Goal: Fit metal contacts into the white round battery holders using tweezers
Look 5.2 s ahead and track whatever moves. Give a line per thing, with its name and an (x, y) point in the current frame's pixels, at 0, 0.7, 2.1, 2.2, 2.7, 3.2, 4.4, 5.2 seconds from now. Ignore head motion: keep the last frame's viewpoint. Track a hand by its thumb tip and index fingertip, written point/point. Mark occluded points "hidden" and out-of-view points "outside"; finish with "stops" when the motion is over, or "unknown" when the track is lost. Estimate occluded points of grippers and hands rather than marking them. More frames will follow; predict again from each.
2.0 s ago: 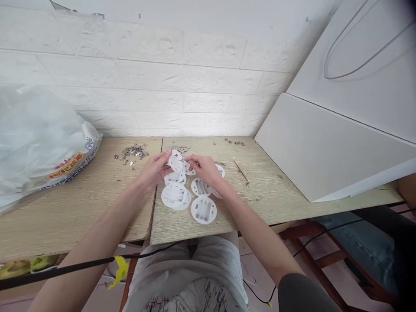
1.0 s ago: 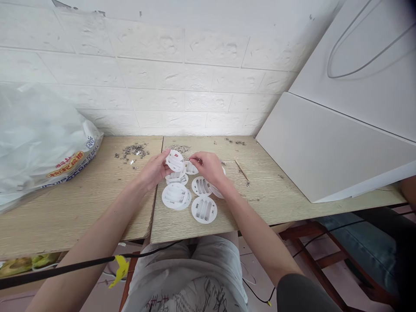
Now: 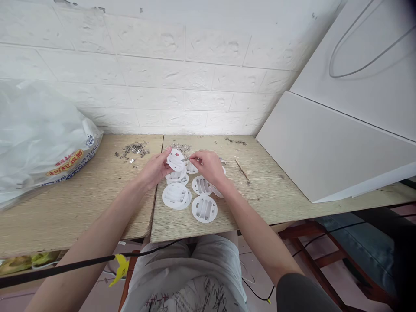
white round battery holder: (176, 160) (176, 162) (166, 164) (165, 164) (165, 164) (164, 159) (172, 161) (177, 167)
left hand: (172, 148)/(180, 153) (178, 152)/(183, 154) (174, 157)/(173, 154) (173, 157)/(172, 154) (171, 158)/(170, 156) (170, 153)/(169, 152) (179, 155)/(178, 155) (183, 163)/(187, 160)
right hand: (193, 159)/(189, 161) (192, 159)/(189, 161) (221, 156)/(214, 151) (222, 156)/(215, 151) (221, 155)/(215, 154) (209, 152)/(206, 153) (200, 157)/(194, 160) (190, 162)/(186, 164)

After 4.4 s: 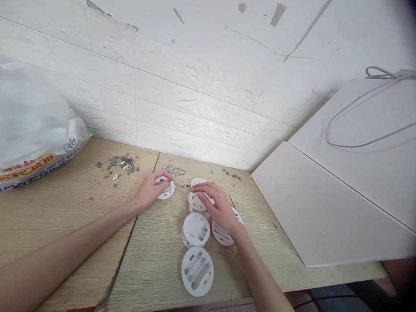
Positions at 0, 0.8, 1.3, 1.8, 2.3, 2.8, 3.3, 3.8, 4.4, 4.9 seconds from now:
white round battery holder: (164, 187) (169, 197) (169, 196) (169, 197) (170, 198) (171, 198) (170, 196) (168, 197) (172, 196) (169, 205)
left hand: (173, 183)/(173, 181) (176, 193)/(182, 189) (176, 193)/(178, 187) (176, 192)/(178, 189) (177, 191)/(178, 189) (176, 190)/(178, 189) (176, 188)/(178, 187) (175, 191)/(178, 186) (180, 185)/(180, 183) (173, 197)/(177, 197)
right hand: (198, 193)/(191, 193) (184, 193)/(179, 194) (183, 193)/(177, 191) (184, 192)/(178, 192) (186, 192)/(182, 196) (180, 194)/(177, 196) (188, 192)/(182, 194) (186, 193)/(177, 191) (185, 188)/(181, 183) (185, 190)/(179, 193)

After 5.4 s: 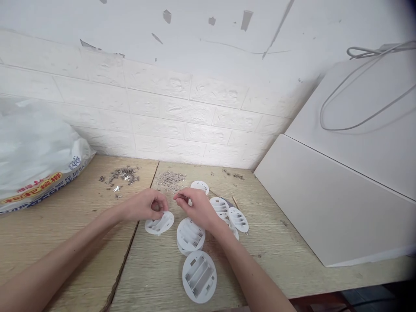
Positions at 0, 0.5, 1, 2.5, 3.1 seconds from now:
white round battery holder: (159, 222) (162, 224) (164, 220) (164, 203) (165, 205)
left hand: (162, 216)/(166, 218) (161, 217)/(163, 215) (167, 211)/(166, 209) (172, 194)/(171, 195) (172, 196)/(172, 196)
right hand: (179, 198)/(174, 203) (176, 203)/(175, 210) (200, 180)/(195, 181) (231, 180)/(226, 176) (238, 188)/(232, 186)

